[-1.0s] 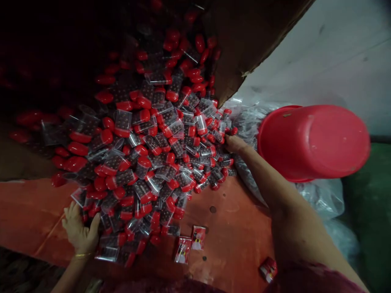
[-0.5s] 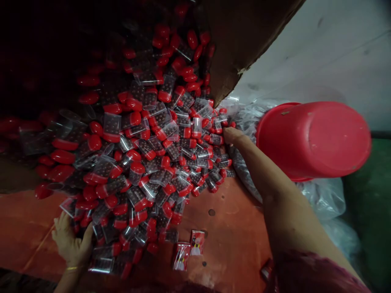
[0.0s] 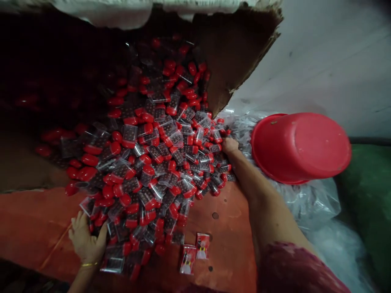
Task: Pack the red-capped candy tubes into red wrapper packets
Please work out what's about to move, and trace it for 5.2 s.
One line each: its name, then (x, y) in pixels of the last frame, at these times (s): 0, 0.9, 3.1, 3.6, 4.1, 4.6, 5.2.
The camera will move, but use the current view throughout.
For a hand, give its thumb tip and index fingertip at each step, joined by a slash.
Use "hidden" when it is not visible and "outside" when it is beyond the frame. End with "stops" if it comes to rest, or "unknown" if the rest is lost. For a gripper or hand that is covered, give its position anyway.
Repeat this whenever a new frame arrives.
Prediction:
stack of red wrapper packets: (188, 260) (188, 260) (188, 260) (188, 260) (188, 260) (189, 257) (196, 253)
right hand: (220, 142)/(219, 143) (215, 261)/(212, 246) unknown

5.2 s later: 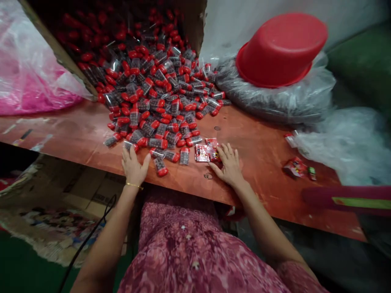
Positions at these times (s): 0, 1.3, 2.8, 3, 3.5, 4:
red wrapper packet: (211, 146) (218, 149) (218, 140) (216, 140) (214, 140) (199, 152)
left hand: (150, 155)/(133, 145) (209, 157)/(204, 153) (205, 145)/(200, 141) (208, 138)/(203, 135) (206, 142)/(203, 138) (199, 152)/(199, 159)
right hand: (210, 163)/(215, 148) (218, 152)/(223, 149) (221, 135)/(222, 147) (217, 137)/(219, 149) (221, 133)/(223, 144) (201, 154)/(201, 162)

